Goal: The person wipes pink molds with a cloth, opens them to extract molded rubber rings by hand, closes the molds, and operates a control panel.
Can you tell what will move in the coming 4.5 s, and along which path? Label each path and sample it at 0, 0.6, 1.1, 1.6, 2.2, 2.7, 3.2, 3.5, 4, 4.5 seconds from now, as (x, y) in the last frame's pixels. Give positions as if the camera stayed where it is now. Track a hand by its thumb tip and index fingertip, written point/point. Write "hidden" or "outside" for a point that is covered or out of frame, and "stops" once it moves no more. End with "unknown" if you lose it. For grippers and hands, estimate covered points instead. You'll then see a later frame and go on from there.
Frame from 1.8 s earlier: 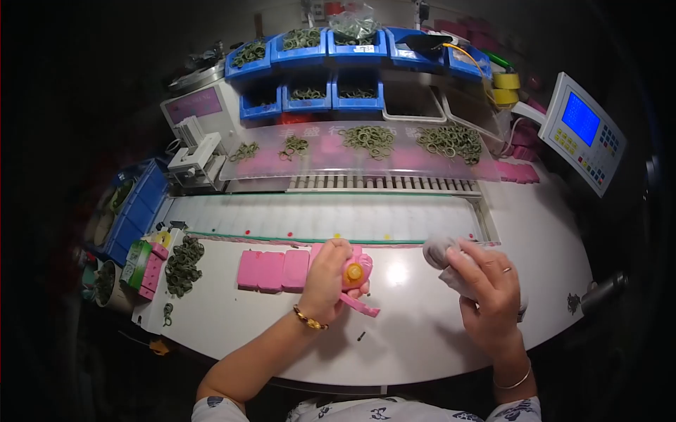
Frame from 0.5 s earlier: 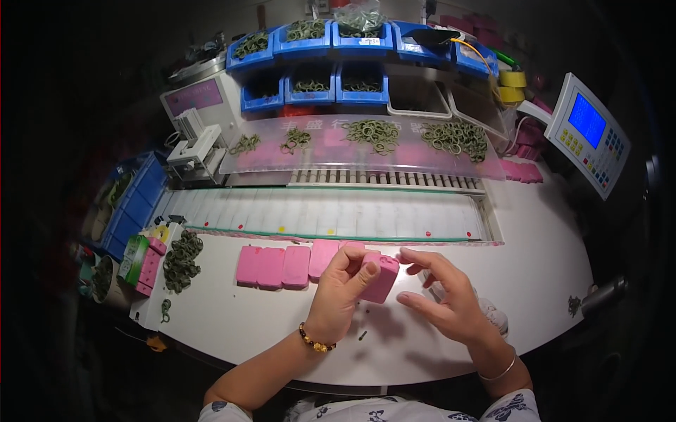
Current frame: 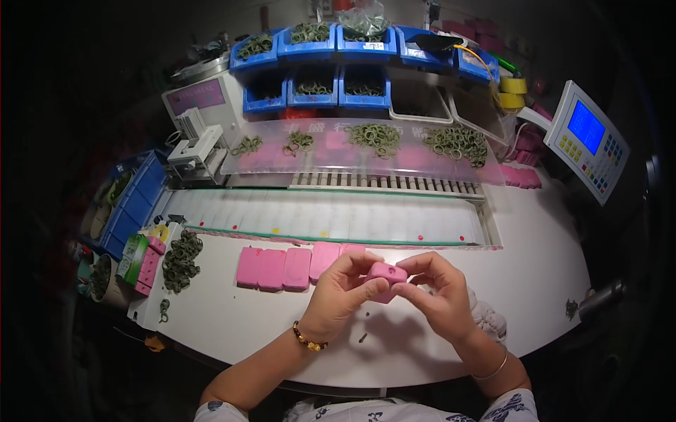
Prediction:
pink rubber mold: (386, 281) (367, 263) (277, 200) (270, 212) (330, 258) (342, 258) (345, 257) (344, 257) (342, 253) (326, 256)
pink rubber mold: (354, 250) (354, 250) (354, 250) (359, 269) (403, 302) (403, 313) stops
left hand: (383, 283)/(379, 263) (375, 286)/(364, 259) (286, 211)/(273, 200) (276, 220)/(264, 211) (331, 277)/(319, 257) (329, 283)/(312, 265) (326, 279)/(313, 266) (326, 279)/(312, 265) (336, 280)/(321, 265) (333, 277)/(321, 264)
right hand: (397, 287)/(400, 269) (385, 262)/(386, 243) (361, 287)/(378, 234) (356, 287)/(363, 239) (399, 322)/(405, 271) (478, 267)/(491, 223) (580, 203)/(591, 188) (578, 196)/(586, 183) (562, 200)/(567, 181) (403, 336)/(401, 298)

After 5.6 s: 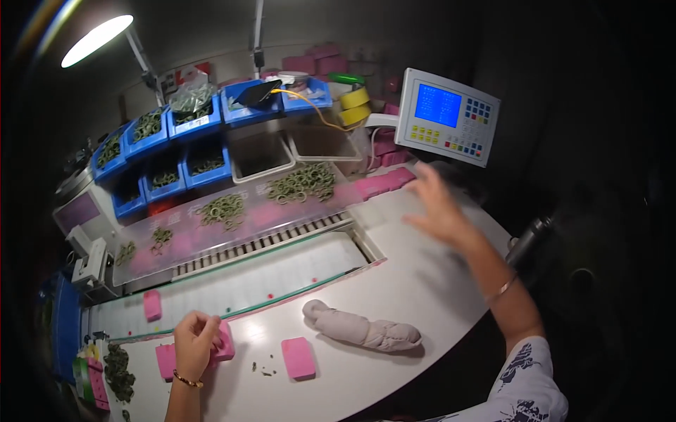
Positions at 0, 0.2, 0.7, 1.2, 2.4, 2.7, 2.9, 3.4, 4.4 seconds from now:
pink rubber mold: (298, 358) (298, 358) (298, 358) (300, 353) (283, 330) (268, 358) (268, 360) (271, 360) (265, 351)
left hand: (213, 318)/(205, 321) (219, 314)/(215, 328) (210, 314)/(208, 329) (325, 360)/(298, 331) (272, 338)/(259, 320) (250, 324)/(263, 330) (250, 327)/(256, 344) (252, 330)/(244, 331) (235, 317)/(249, 324)
right hand: (407, 222)/(408, 194) (451, 169)/(455, 153) (469, 163)/(465, 150) (369, 245)/(363, 214) (288, 325)/(272, 308) (270, 368)/(250, 321) (270, 360)/(252, 327) (273, 356)/(267, 351) (293, 320)/(296, 313)

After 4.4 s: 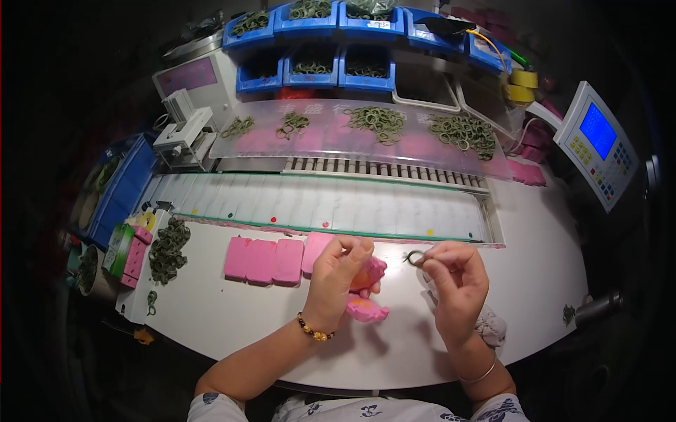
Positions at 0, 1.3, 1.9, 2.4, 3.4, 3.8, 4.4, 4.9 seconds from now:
rolled white cloth: (482, 316) (482, 316) (482, 316) (482, 316) (482, 316) (462, 303) (446, 316) (444, 307)
pink rubber mold: (367, 289) (381, 322) (372, 326) (374, 321) (231, 138) (289, 236) (376, 298) (355, 271)
left hand: (359, 239)/(365, 252) (395, 285)/(402, 284) (388, 283)/(390, 296) (391, 283)/(396, 284) (236, 115)/(234, 120) (295, 202)/(298, 208) (364, 254)/(365, 249) (336, 231)/(340, 235)
right hand: (422, 269)/(432, 262) (415, 265)/(412, 264) (401, 293)/(404, 279) (406, 282)/(420, 260) (405, 285)/(414, 256) (453, 314)/(458, 276) (426, 325)/(407, 300) (424, 319)/(407, 293)

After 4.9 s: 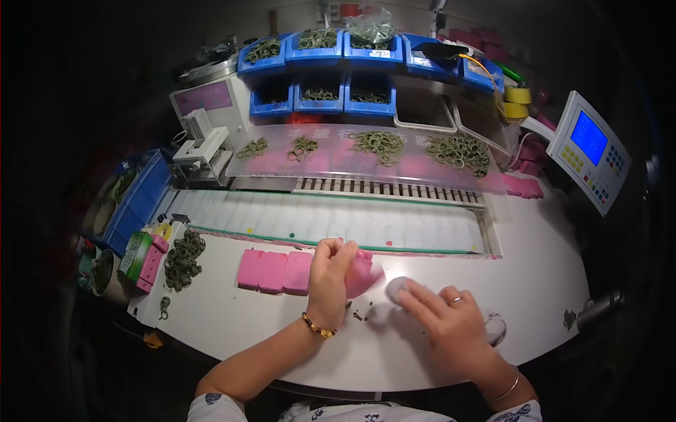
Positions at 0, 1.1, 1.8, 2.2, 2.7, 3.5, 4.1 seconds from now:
rolled white cloth: (441, 309) (477, 316) stops
pink rubber mold: (361, 274) (376, 282) (287, 209) (276, 205) (258, 199) stops
pink rubber mold: (330, 264) (330, 264) (330, 264) (339, 265) (387, 251) (369, 268) (373, 285)
left hand: (346, 243)/(349, 247) (378, 286)/(376, 269) (295, 220)/(283, 209) (290, 206)/(279, 196) (397, 275)/(400, 230) (370, 237)/(365, 245) (379, 253)/(368, 265)
right hand: (425, 323)/(409, 298) (391, 294)/(398, 275) (335, 289)/(346, 243) (342, 284)/(350, 240) (387, 285)/(401, 232) (359, 308)/(361, 291) (386, 285)/(386, 275)

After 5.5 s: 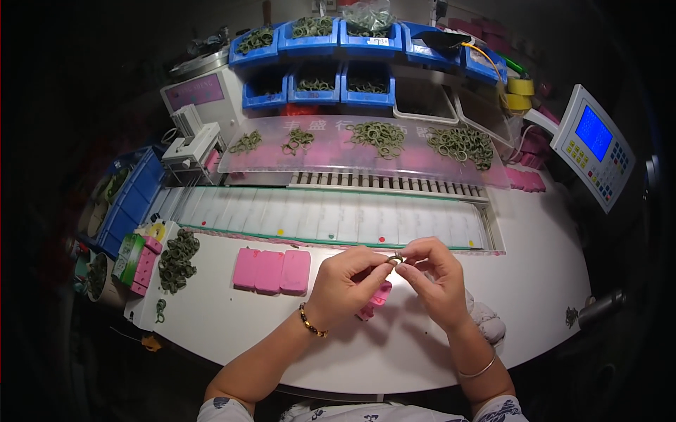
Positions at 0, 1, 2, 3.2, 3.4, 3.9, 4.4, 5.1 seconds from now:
rolled white cloth: (477, 314) (477, 314) (477, 314) (437, 319) (448, 302) (469, 300) (472, 307) (472, 307)
pink rubber mold: (374, 299) (380, 315) (289, 161) (373, 297) (373, 294) (343, 253) (377, 274) (353, 264)
left hand: (384, 268)/(390, 262) (387, 273)/(389, 283) (296, 136)/(298, 140) (363, 257)/(364, 254) (361, 251)/(361, 248) (320, 219)/(348, 236) (370, 270)/(367, 253) (364, 275)/(349, 247)
right hand: (402, 268)/(406, 258) (398, 273)/(401, 268) (400, 266)/(406, 239) (422, 322)/(402, 300) (422, 324)/(402, 300) (457, 300)/(447, 277) (386, 309)/(396, 265) (369, 254)/(378, 247)

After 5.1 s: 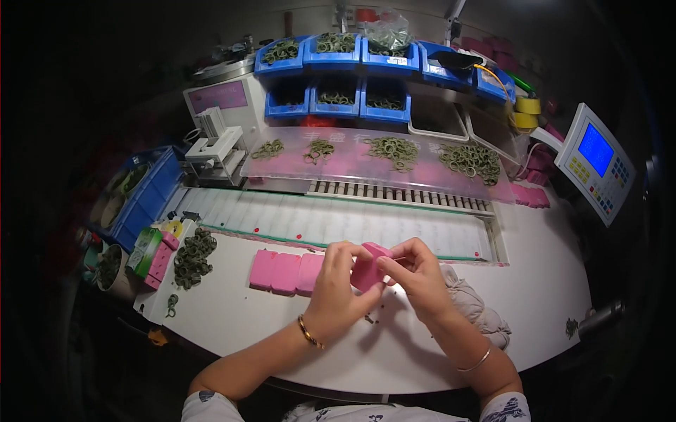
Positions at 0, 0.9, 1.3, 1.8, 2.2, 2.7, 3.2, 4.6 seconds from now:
pink rubber mold: (370, 267) (269, 203) (269, 203) (269, 203) (269, 203) (269, 203) (269, 203) hidden
pink rubber mold: (308, 273) (377, 265) (407, 273) (396, 267) (376, 286) (384, 293) (380, 298) (349, 227)
left hand: (377, 280)/(365, 253) (341, 225)/(339, 216) (410, 297)/(413, 242) (390, 255)/(387, 235) (374, 253)/(368, 267) (381, 258)/(372, 256) (383, 249)/(391, 260) (358, 193)/(355, 198)
right hand: (383, 260)/(391, 254) (375, 291)/(385, 239) (396, 301)/(407, 258) (390, 298)/(402, 271) (385, 300)/(388, 279) (393, 293)/(399, 286) (415, 282)/(422, 280) (403, 292)/(401, 288)

